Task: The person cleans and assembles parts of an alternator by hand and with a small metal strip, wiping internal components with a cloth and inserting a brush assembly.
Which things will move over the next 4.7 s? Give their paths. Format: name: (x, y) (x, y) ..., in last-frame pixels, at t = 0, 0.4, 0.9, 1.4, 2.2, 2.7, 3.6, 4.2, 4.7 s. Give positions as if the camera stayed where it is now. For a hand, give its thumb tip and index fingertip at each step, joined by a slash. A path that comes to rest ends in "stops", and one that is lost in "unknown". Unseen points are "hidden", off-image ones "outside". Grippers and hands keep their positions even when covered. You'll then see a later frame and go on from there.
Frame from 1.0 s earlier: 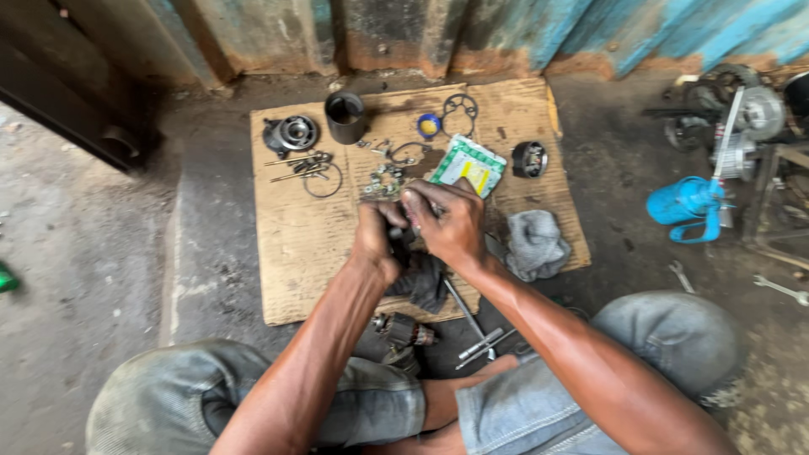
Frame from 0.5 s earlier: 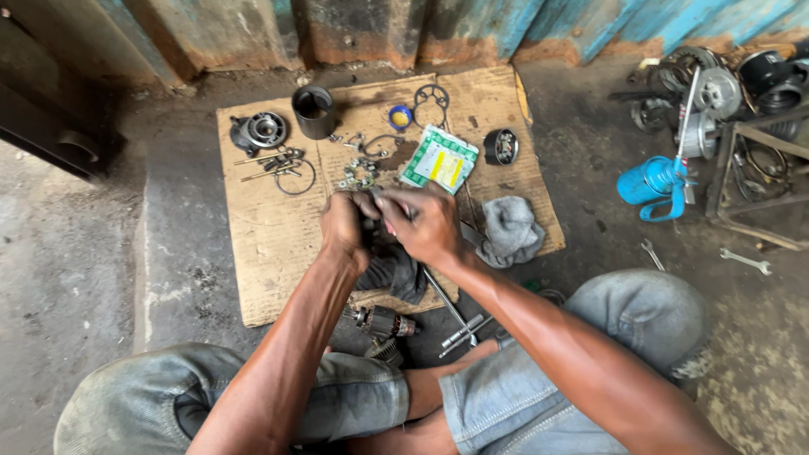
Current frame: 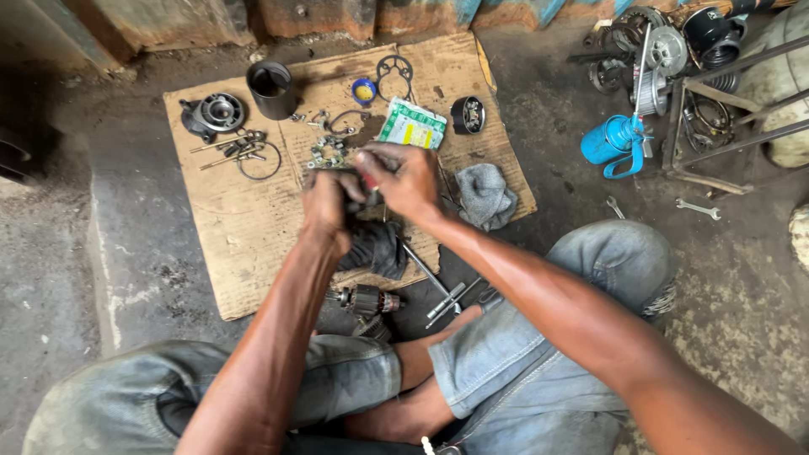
black and silver cylindrical housing: (356, 202) (356, 201) (365, 203) (371, 191) (366, 191) (355, 190) (372, 178) (364, 175) (364, 178)
small red sandpaper piece: (370, 182) (370, 185) (380, 191) (382, 179) (384, 191) (374, 190) (416, 145) (391, 163) (382, 180)
left hand: (351, 188)/(341, 184) (351, 188)/(342, 175) (366, 194)/(354, 174) (372, 197)/(351, 177) (359, 189)/(356, 180) (355, 190)/(343, 171) (355, 201)/(355, 160) (350, 196)/(344, 159) (366, 204)/(353, 169)
right hand: (363, 159)/(363, 150) (362, 165)/(364, 157) (374, 165)/(375, 157) (378, 157)/(379, 150) (372, 173)/(376, 165) (368, 166)/(370, 156) (410, 126)/(408, 121) (389, 152)/(388, 149) (379, 164)/(389, 163)

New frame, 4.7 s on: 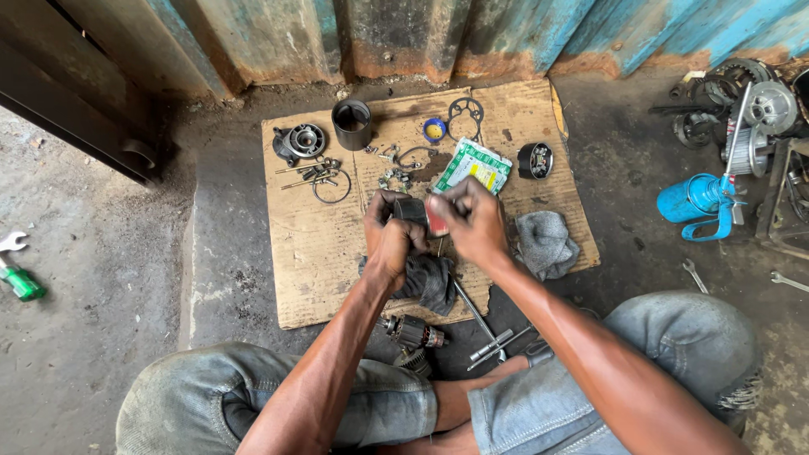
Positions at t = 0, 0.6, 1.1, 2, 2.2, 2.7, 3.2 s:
small red sandpaper piece: (436, 216) (434, 214) (466, 176) (431, 213) (430, 213) (432, 213) (438, 216)
left hand: (419, 239)/(409, 203) (416, 236)/(409, 205) (403, 228)/(401, 191) (410, 226)/(397, 196) (410, 226)/(398, 199) (416, 232)/(403, 202) (420, 236)/(413, 205)
right hand: (436, 200)/(446, 199) (433, 206)/(444, 204) (466, 168)/(466, 157) (432, 208)/(435, 206) (431, 207)/(438, 206) (435, 199)/(445, 210) (443, 195)/(455, 202)

